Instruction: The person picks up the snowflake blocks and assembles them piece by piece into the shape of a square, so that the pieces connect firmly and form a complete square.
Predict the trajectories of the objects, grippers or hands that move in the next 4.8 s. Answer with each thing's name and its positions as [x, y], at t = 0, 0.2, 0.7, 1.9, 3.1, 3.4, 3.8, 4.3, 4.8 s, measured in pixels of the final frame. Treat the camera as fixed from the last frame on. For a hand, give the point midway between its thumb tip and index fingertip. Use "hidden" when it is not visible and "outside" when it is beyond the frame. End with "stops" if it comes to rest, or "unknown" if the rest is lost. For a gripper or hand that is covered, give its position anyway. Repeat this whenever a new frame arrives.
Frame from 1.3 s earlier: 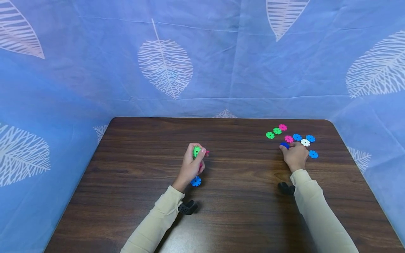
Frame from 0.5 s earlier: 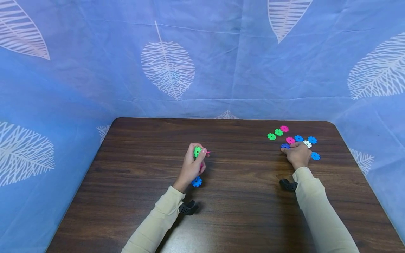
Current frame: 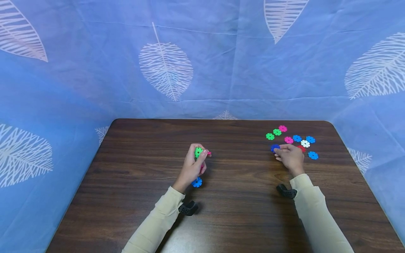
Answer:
dark blue snowflake block: [275, 148] [265, 150] [239, 152] [220, 157] [217, 157] [215, 156] stops
right hand: [282, 147] [272, 148] [245, 152] [225, 157] [234, 156] [244, 155] [270, 142] [275, 140] [275, 140]

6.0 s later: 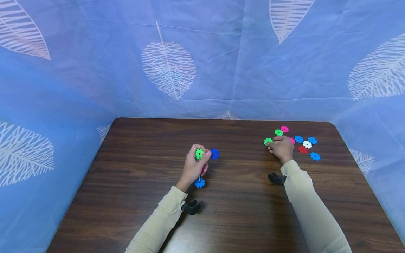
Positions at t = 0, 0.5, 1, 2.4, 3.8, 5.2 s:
green snowflake block: [268, 142] [246, 151] [230, 153] [225, 158] [219, 152] [220, 151]
light blue snowflake block: [315, 156] [315, 156] [315, 156] [315, 156] [315, 155] [308, 144]
right hand: [275, 141] [251, 151] [235, 155] [230, 160] [323, 155] [317, 143]

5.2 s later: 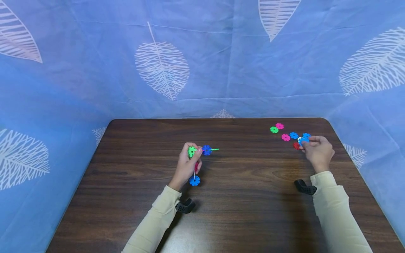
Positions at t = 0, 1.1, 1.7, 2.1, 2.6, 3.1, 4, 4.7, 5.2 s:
multicolored snowflake block assembly: [194, 162] [197, 163] [198, 163] [198, 163] [201, 166] [202, 167] [202, 159] [201, 159] [208, 162]
dark blue snowflake block: [207, 150] [211, 151] [211, 152] [212, 153] [214, 155] [215, 156] [213, 146] [208, 143] [203, 146]
green snowflake block: [215, 149] [219, 151] [219, 152] [220, 153] [221, 155] [223, 157] [221, 145] [215, 138] [204, 139]
light blue snowflake block: [302, 141] [238, 148] [229, 151] [228, 151] [229, 153] [230, 155] [228, 142] [220, 133] [204, 131]
left hand: [205, 149] [208, 151] [209, 152] [209, 153] [211, 155] [212, 156] [210, 147] stops
right hand: [311, 139] [244, 149] [234, 152] [234, 153] [234, 154] [234, 155] [219, 173] [215, 171] [226, 164]

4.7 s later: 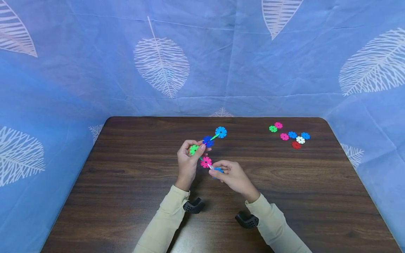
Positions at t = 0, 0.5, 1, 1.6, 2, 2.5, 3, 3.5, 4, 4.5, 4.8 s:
multicolored snowflake block assembly: [201, 157] [208, 161] [208, 170] [207, 171] [207, 170] [205, 169] [203, 169] [203, 169] [203, 170] [202, 171] [202, 175]
dark blue snowflake block: [208, 142] [202, 144] [201, 156] [199, 156] [199, 155] [197, 154] [196, 154] [195, 154] [196, 155] [195, 157] [196, 159]
green snowflake block: [215, 137] [204, 137] [199, 148] hidden hidden hidden hidden hidden hidden hidden hidden
light blue snowflake block: [221, 132] [205, 130] [200, 140] [197, 140] [195, 140] [193, 139] [191, 139] [191, 140] [193, 141] [192, 142] [193, 145]
red snowflake block: [296, 145] [296, 145] [296, 145] [296, 145] [296, 145] [296, 145] [296, 145] [295, 143] [297, 147] [265, 144] [240, 142]
right hand: [215, 169] [226, 163] [226, 170] [227, 171] [237, 167] [278, 152] [303, 148] [300, 147] [303, 148] [270, 145] [244, 144]

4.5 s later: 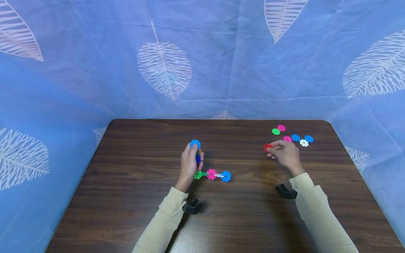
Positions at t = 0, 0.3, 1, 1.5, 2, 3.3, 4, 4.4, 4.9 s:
multicolored snowflake block assembly: [204, 174] [205, 178] [208, 180] [210, 181] [212, 184] [205, 179] [202, 179] stops
dark blue snowflake block: [197, 160] [198, 161] [204, 163] [206, 164] [208, 167] [201, 164] [198, 165] stops
light blue snowflake block: [195, 145] [196, 147] [201, 148] [204, 149] [206, 151] [198, 149] [196, 149] stops
red snowflake block: [268, 147] [242, 145] [214, 150] [213, 152] [215, 154] [205, 149] stops
white snowflake block: [304, 143] [304, 143] [304, 143] [304, 143] [304, 143] [304, 143] [303, 142] [304, 143] [292, 145]
left hand: [203, 147] [203, 150] [208, 152] [211, 153] [213, 155] [207, 145] stops
right hand: [273, 147] [247, 147] [218, 152] [217, 152] [218, 154] [306, 143] [308, 147] [310, 145] [300, 143]

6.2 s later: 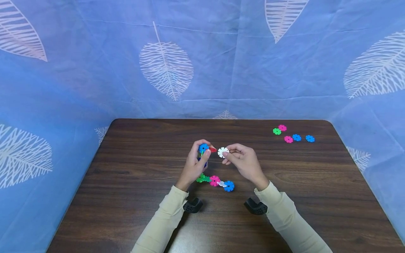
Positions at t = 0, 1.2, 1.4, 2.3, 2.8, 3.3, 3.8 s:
white snowflake block: [223, 153] [222, 154] [222, 153] [215, 154] [214, 154] [211, 153] [211, 152]
right hand: [228, 152] [226, 153] [225, 153] [262, 153] [294, 138] stops

